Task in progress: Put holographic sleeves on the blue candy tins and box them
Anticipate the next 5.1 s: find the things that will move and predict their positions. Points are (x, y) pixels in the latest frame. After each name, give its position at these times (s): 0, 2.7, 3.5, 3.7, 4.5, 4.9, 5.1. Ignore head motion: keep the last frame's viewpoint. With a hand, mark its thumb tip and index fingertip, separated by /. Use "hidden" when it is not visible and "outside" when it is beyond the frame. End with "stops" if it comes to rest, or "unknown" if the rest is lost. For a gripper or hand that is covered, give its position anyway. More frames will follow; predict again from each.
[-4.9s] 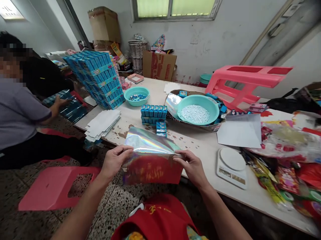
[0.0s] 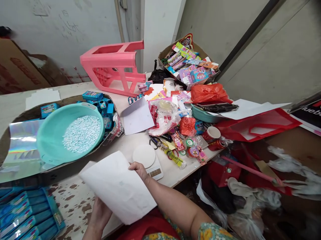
white paper sheet: (119, 187) (111, 198) stops
white pen: hidden (152, 139) (85, 225) (95, 217) (92, 189) stops
left hand: (102, 187)/(111, 181) (78, 216)/(72, 214) outside outside (82, 232)/(82, 232) stops

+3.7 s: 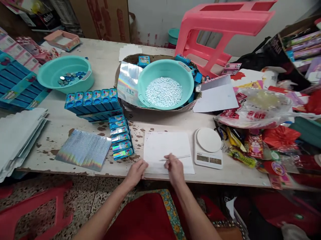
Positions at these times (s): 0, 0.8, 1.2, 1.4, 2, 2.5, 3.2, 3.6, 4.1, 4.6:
white pen: (175, 158) (161, 137) (160, 139) (160, 139) (159, 140) (167, 139) (159, 144) stops
left hand: (147, 164)/(146, 170) (146, 162)/(145, 162) stops
right hand: (171, 154)/(165, 157) (154, 135)/(155, 136) (153, 135)/(153, 137) (152, 135)/(153, 137) (152, 136)/(152, 137) (158, 135)/(159, 135) (152, 141)/(152, 142) stops

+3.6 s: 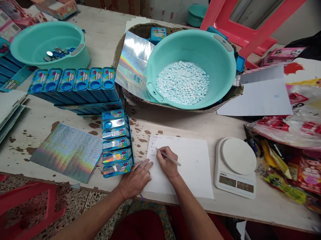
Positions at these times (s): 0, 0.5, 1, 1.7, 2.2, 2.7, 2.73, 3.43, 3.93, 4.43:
white pen: (169, 157) (171, 157) (170, 157) (199, 178) outside hidden hidden outside outside (241, 191)
left hand: (148, 178)/(147, 177) (149, 178)/(147, 177) (149, 177)/(147, 177) (147, 192)/(147, 188) outside outside outside outside outside (161, 139)/(158, 142)
right hand: (159, 151)/(159, 152) (160, 150)/(160, 152) (160, 150)/(160, 152) (180, 175)/(180, 169) outside unknown

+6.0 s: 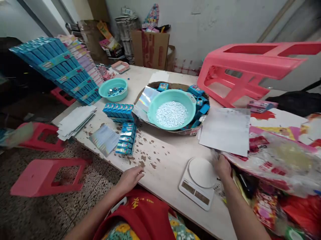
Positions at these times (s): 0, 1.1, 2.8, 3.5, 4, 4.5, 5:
holographic sticker sheet: (104, 139) (104, 139) (96, 181) (116, 192) (108, 192) (129, 182) (137, 175)
row of blue candy tins: (126, 139) (124, 146) (125, 143) stops
left hand: (143, 174)/(144, 174) (113, 136)/(119, 136) (58, 174)/(65, 167) unknown
right hand: (213, 158)/(216, 156) (125, 143)/(132, 141) (96, 170)/(105, 166) (124, 196)/(131, 193) (110, 190)/(118, 188) (135, 178)/(136, 178) (149, 169)/(149, 169)

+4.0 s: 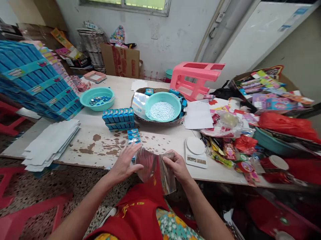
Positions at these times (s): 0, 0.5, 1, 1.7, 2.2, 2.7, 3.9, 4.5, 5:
holographic sticker sheet: (155, 170) (155, 170) (155, 165) (161, 166) (161, 166) (147, 160) (147, 160) (159, 161) (158, 159)
small holographic strip: hidden hidden hidden hidden (165, 152) (148, 138) (139, 131) hidden hidden
left hand: (140, 165)/(141, 151) (146, 163)/(146, 164) (151, 158)/(153, 157) (163, 153)/(162, 157) (162, 151)/(162, 155) (147, 139)/(147, 143) (125, 142)/(127, 140) (160, 154)/(160, 158) (160, 148)/(162, 149)
right hand: (165, 158)/(167, 158) (162, 161)/(162, 161) (166, 154)/(164, 155) (167, 157)/(163, 151) (171, 154)/(171, 156) (150, 136)/(152, 138) (142, 130)/(143, 129) (165, 160)/(162, 152) (167, 148)/(167, 150)

